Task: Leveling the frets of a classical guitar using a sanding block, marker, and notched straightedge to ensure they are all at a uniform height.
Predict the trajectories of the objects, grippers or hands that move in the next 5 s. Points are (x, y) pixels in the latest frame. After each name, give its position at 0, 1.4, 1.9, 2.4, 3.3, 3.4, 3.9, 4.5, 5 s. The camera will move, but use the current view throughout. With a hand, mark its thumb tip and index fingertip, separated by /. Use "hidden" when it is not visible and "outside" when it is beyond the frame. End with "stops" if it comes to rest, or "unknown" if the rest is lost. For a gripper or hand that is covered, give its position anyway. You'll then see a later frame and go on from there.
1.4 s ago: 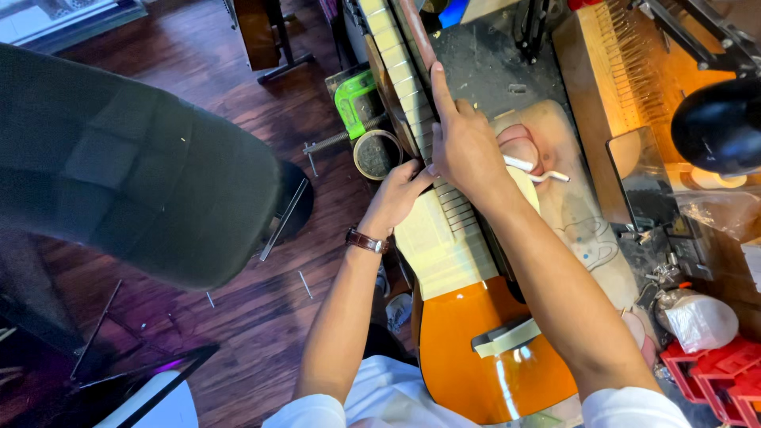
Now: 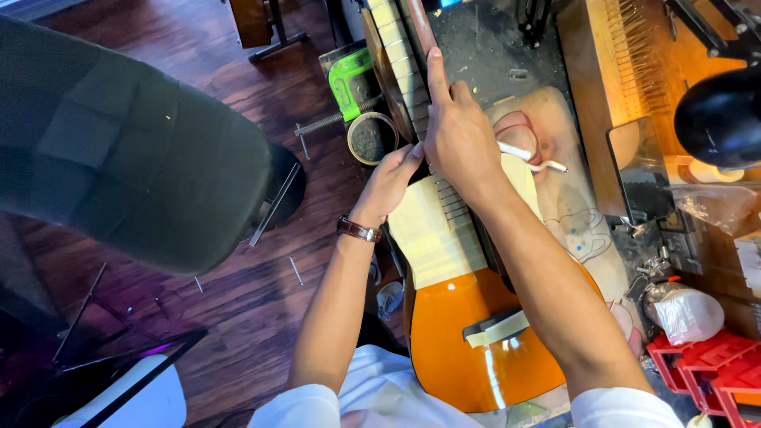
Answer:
long black sanding beam: (455, 134) (445, 135) (440, 126) (440, 140) (426, 126) (426, 130) (427, 142) (418, 135) (426, 141)
left hand: (422, 146)/(419, 166) (424, 150)/(425, 169) (423, 149)/(425, 167) (420, 144)/(432, 162) (418, 151)/(423, 166) (419, 153)/(427, 167) (405, 145)/(397, 177) (382, 177)/(385, 150) (373, 167)/(389, 134)
right hand: (435, 111)/(437, 50) (431, 121)/(429, 59) (424, 112)/(424, 53) (427, 131)/(423, 75) (421, 118)/(410, 54) (422, 121)/(411, 60) (416, 142)/(411, 73) (411, 135)/(403, 64) (406, 138)/(409, 74)

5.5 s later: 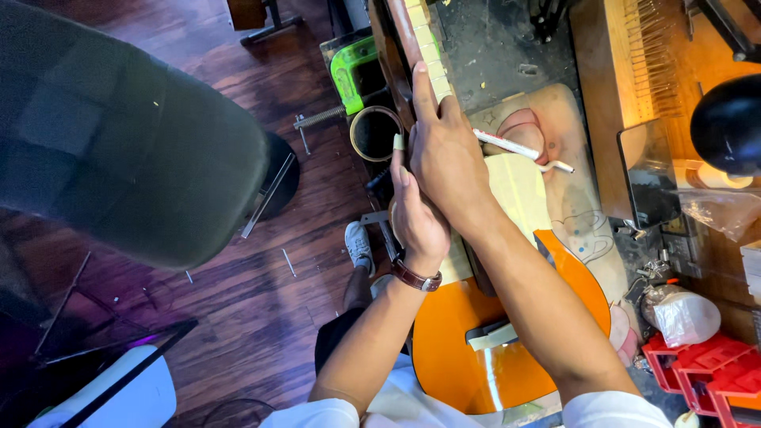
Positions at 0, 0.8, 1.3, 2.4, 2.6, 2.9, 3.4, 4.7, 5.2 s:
long black sanding beam: (434, 138) (444, 123) (453, 141) (465, 129) (468, 134) (475, 139) (632, 300) (443, 282) (517, 424)
left hand: (401, 175)/(399, 140) (405, 173)/(407, 140) (421, 174)/(420, 144) (414, 174)/(419, 149) (415, 172)/(420, 148) (417, 174)/(422, 144) (427, 193)/(430, 161) (338, 202)/(368, 174) (304, 194)/(344, 170)
right hand: (417, 127)/(421, 64) (431, 116)/(423, 48) (430, 134)/(438, 68) (444, 107)/(446, 43) (451, 114)/(455, 53) (454, 115)/(460, 53) (571, 244)/(604, 171) (444, 270)/(489, 265) (540, 352)/(596, 369)

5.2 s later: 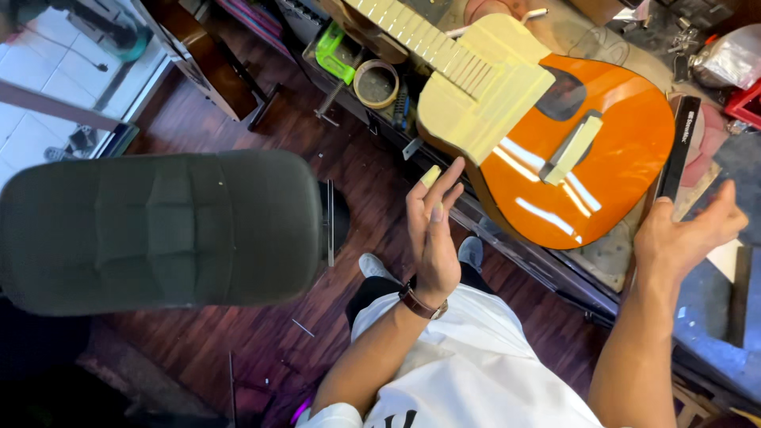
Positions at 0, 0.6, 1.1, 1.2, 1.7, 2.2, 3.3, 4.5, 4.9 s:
white marker pen: (459, 31) (459, 31) (459, 31) (459, 31) (459, 31) (459, 31) (459, 31) (556, 50) (538, 52)
red marker cap: (525, 70) (525, 70) (525, 70) (525, 70) (525, 70) (525, 70) (525, 70) (521, 59) (499, 50)
left hand: (436, 209)/(443, 176) (432, 215)/(432, 174) (430, 203)/(431, 166) (411, 199)/(413, 161) (369, 179)/(374, 149) (376, 167)/(382, 137) (421, 146)/(411, 115) (367, 123)/(339, 91) (491, 141)/(483, 116)
right hand: (673, 207)/(735, 183) (506, 232)/(517, 187) (463, 236)/(457, 207) (449, 232)/(443, 203) (406, 229)/(400, 202) (406, 225)/(403, 196) (458, 212)/(452, 186) (578, 58)/(569, 59) (557, 142)/(544, 120)

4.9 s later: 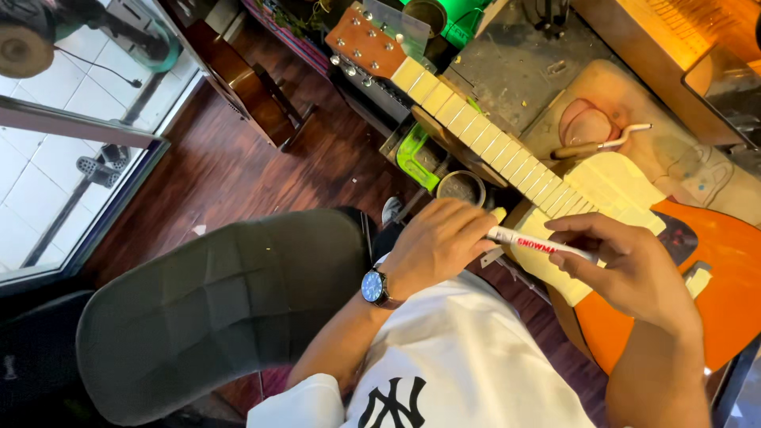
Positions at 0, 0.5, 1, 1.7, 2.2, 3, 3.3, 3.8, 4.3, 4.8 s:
white marker pen: (537, 245) (535, 201) (522, 120) (469, 97) (469, 96) (459, 105) (453, 110) (457, 105) (471, 116) (451, 118)
red marker cap: (527, 137) (455, 166) (374, 78) (366, 45) stops
left hand: (498, 247)/(493, 225) (480, 206)/(461, 204) (398, 141)/(397, 178) (384, 98)/(398, 122) stops
right hand: (561, 257)/(555, 229) (495, 206)/(498, 197) (477, 106)/(487, 100) (439, 74)/(446, 66) (441, 75)/(446, 67) (430, 81)/(434, 75) (424, 89)/(428, 81) (431, 82)/(433, 75) (439, 96)/(444, 91) (425, 99)/(427, 88)

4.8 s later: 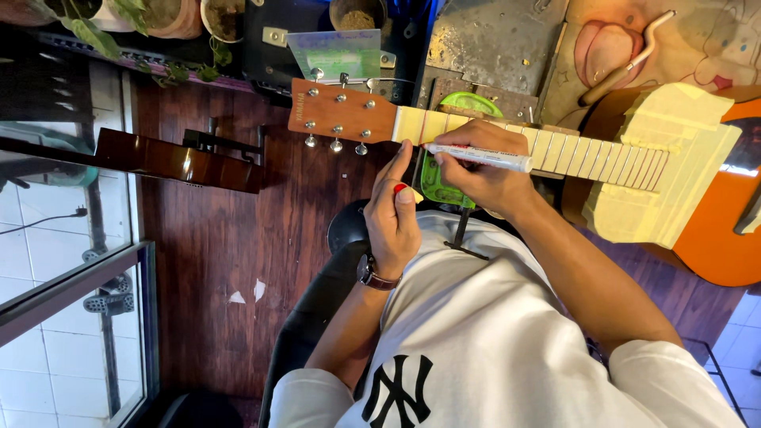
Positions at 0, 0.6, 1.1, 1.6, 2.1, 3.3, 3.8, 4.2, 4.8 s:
white marker pen: (478, 156) (526, 130) (508, 129) (509, 133) (504, 147) (536, 131) (530, 132) (525, 146) (520, 159)
right hand: (439, 150)/(438, 140) (482, 125)/(486, 113) (465, 122)/(472, 112) (465, 124)/(469, 116) (461, 143)/(463, 132) (493, 124)/(498, 115) (487, 124)/(493, 115) (483, 140)/(487, 133) (481, 156)/(482, 146)

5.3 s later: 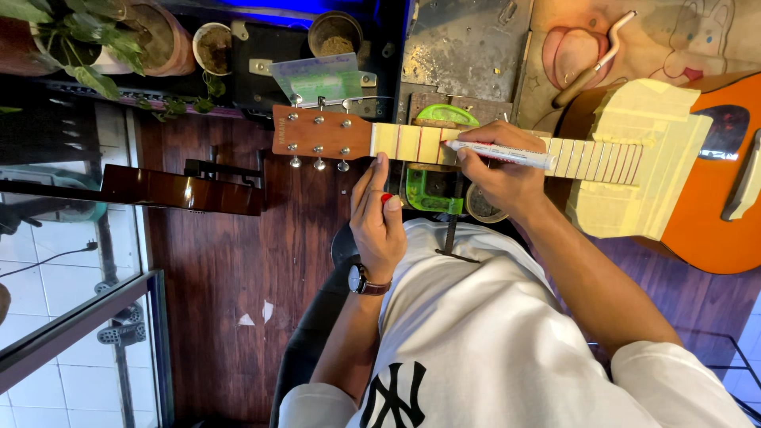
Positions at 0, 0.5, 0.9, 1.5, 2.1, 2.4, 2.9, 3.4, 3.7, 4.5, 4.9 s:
white marker pen: (497, 152) (529, 138) (519, 140) (517, 145) (514, 156) (513, 164) (514, 168) (518, 158) (533, 143) (541, 144) (540, 144)
red marker cap: (386, 197) (387, 197) (388, 197) (387, 198) (386, 197) (387, 197) (388, 196) (388, 197) (389, 198) (428, 201) (427, 202)
left hand: (391, 195)/(403, 195) (392, 194)/(402, 194) (391, 194)/(403, 190) (393, 194)/(401, 181) (391, 193)/(403, 188) (392, 193)/(402, 185) (389, 194)/(390, 162) (392, 194)/(385, 158) (391, 196)/(395, 168) (443, 200)/(424, 207) (444, 200)/(425, 206)
right hand: (457, 146)/(459, 136) (487, 134)/(490, 125) (479, 135)/(485, 128) (476, 139)/(482, 133) (472, 152)/(478, 146) (475, 159)/(476, 153) (471, 163)/(474, 157) (475, 152)/(479, 145) (492, 135)/(496, 125) (498, 134)/(504, 127) (494, 136)/(500, 130)

